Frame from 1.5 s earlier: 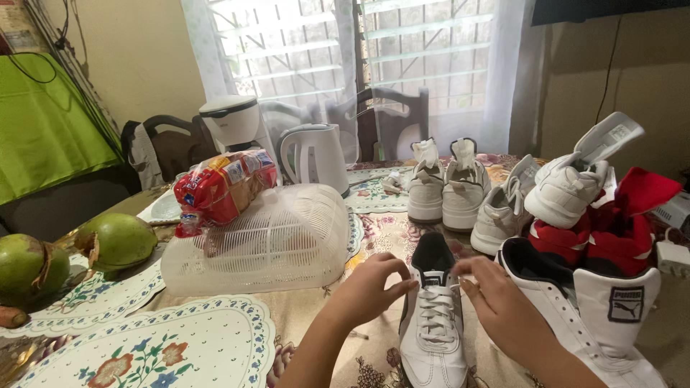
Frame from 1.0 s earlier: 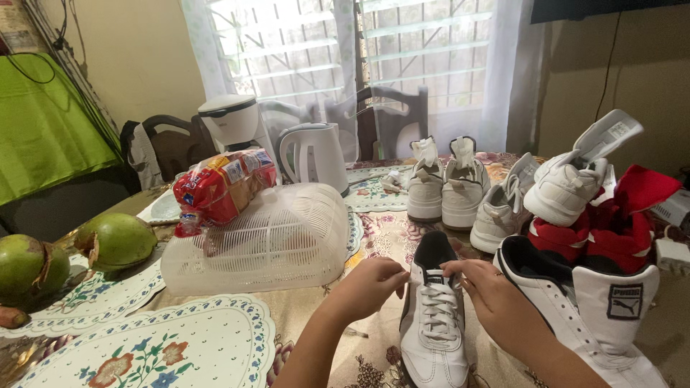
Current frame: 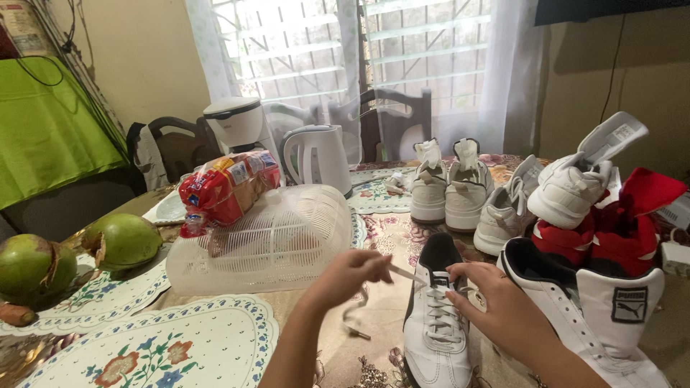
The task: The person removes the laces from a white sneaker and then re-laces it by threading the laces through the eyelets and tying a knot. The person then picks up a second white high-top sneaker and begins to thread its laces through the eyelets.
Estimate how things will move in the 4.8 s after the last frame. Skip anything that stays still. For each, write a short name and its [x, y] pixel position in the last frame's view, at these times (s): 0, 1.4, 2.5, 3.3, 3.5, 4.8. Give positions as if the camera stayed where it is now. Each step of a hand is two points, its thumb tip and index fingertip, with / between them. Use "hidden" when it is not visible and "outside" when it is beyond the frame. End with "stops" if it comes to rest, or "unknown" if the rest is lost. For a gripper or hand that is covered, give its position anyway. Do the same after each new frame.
white shoelace: [436, 304] [441, 302] [447, 311] [446, 309] [444, 309] [451, 310]
left hand: [390, 261]/[391, 279] [242, 208]/[243, 187] [439, 288]/[440, 283] [441, 286]/[441, 278] [441, 285]/[441, 279] [438, 279]/[437, 277]
right hand: [446, 294]/[451, 273] [462, 277]/[470, 285] [467, 294]/[454, 267] [456, 288]/[451, 270] [454, 288]/[451, 272] [464, 274]/[468, 274]

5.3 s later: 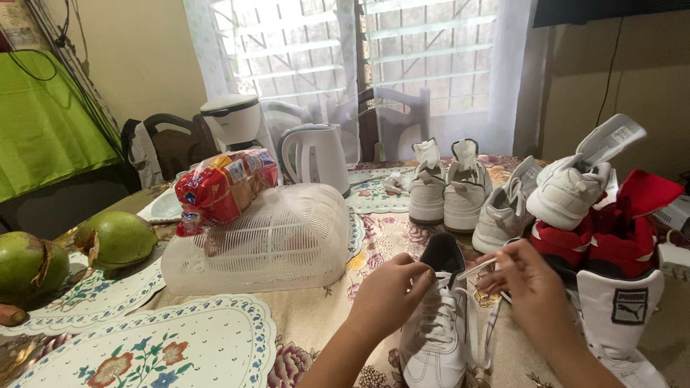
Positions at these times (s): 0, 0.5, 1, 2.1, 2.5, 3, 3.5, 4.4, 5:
left hand: [432, 276]/[431, 276] [431, 277]/[430, 278] [424, 279]/[429, 271] [422, 274]/[428, 268] [421, 274]/[427, 268] [420, 276]/[426, 269] [421, 276]/[427, 269] [420, 276]/[427, 269] [425, 292]/[421, 279]
right hand: [497, 255]/[488, 262] [522, 248]/[517, 254] [459, 281]/[468, 277] [516, 248]/[507, 257] [533, 242]/[518, 244] [459, 277]/[461, 277] [472, 270]/[477, 278] [482, 267]/[493, 273] [457, 285]/[460, 274]

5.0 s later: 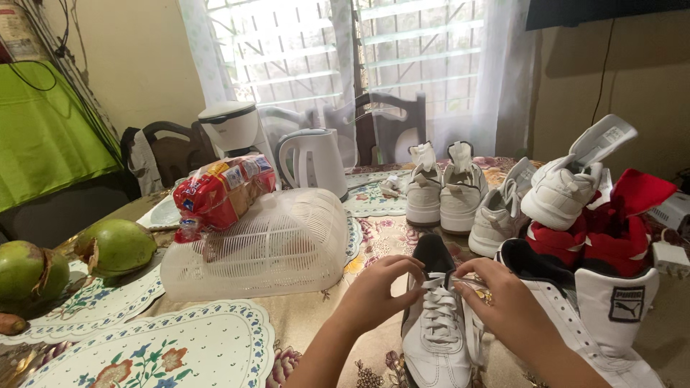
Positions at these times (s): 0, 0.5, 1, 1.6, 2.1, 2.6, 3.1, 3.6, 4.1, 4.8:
left hand: [422, 293]/[419, 281] [431, 285]/[427, 276] [436, 295]/[426, 277] [433, 291]/[427, 281] [425, 283]/[426, 278] [421, 275]/[417, 279] [422, 277]/[422, 276] [428, 288]/[432, 285] [430, 288]/[430, 286] [413, 272]/[426, 261]
right hand: [455, 286]/[458, 276] [460, 281]/[463, 277] [464, 277]/[471, 278] [464, 293]/[461, 262] [454, 302]/[434, 266] [460, 287]/[454, 280] [465, 306]/[441, 271] [479, 286]/[462, 272] [544, 248]/[522, 246] [602, 225]/[605, 201]

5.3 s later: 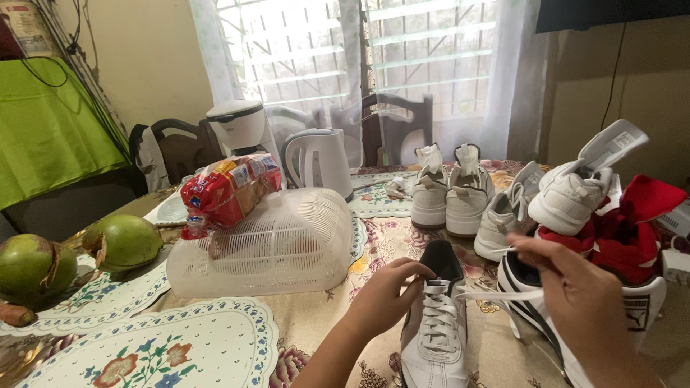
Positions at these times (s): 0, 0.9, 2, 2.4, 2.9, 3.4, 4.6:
left hand: [421, 284]/[432, 276] [427, 283]/[433, 278] [426, 298]/[436, 278] [428, 304]/[435, 279] [434, 302]/[435, 279] [434, 303]/[437, 281] [433, 292]/[419, 276]
right hand: [533, 262]/[523, 242] [447, 285]/[452, 281] [440, 283]/[444, 282] [441, 293]/[442, 293] [447, 290]/[445, 294] [449, 296]/[444, 292] [443, 297]/[446, 287]

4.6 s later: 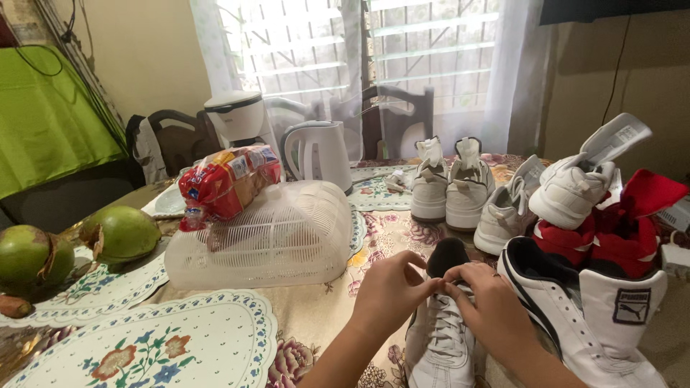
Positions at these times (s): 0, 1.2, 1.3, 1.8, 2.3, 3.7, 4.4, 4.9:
left hand: [437, 284]/[423, 269] [437, 282]/[435, 255] [437, 285]/[438, 256] [430, 270]/[420, 244] [435, 282]/[433, 279] [421, 258]/[416, 264] [404, 244]/[403, 250] [372, 228]/[376, 235]
right hand: [447, 290]/[450, 280] [449, 292]/[453, 286] [449, 294]/[451, 285] [470, 282]/[477, 278] [490, 275]/[493, 266] [464, 291]/[449, 259] [480, 297]/[456, 254] [492, 291]/[465, 247]

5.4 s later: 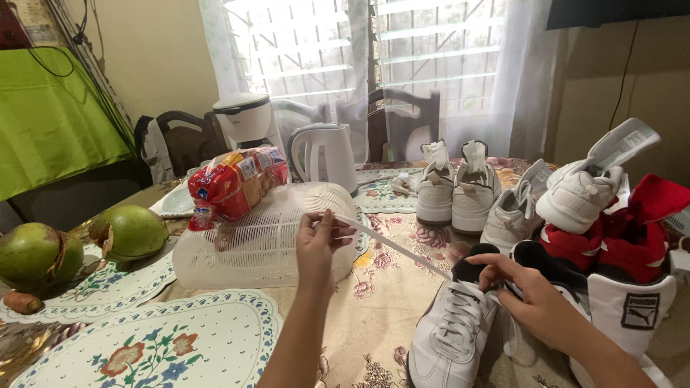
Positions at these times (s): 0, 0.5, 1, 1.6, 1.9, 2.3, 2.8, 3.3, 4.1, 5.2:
white Puma sneaker with black lining: [455, 324] [456, 325] [463, 324] [463, 327] [464, 327] stops
white shoelace: [453, 302] [456, 305] [468, 317] [468, 321] [469, 322] [472, 322] [478, 327] [474, 326] [481, 326] [472, 316]
left hand: [327, 213]/[333, 219] [346, 219]/[351, 222] [395, 246]/[396, 252] [454, 286]/[442, 285] [456, 286]/[435, 289] [462, 298]/[458, 280] [465, 346]/[467, 319] [460, 322]/[466, 305] [466, 375]/[468, 358] [462, 350]/[466, 338]
right hand: [498, 292]/[470, 261] [475, 299]/[472, 287] [487, 285]/[479, 277] [478, 278]/[475, 295] [480, 270]/[481, 299] [478, 300]/[475, 282] [476, 342]/[464, 277] [475, 329]/[462, 281] [495, 356]/[456, 280] [482, 371]/[487, 352]

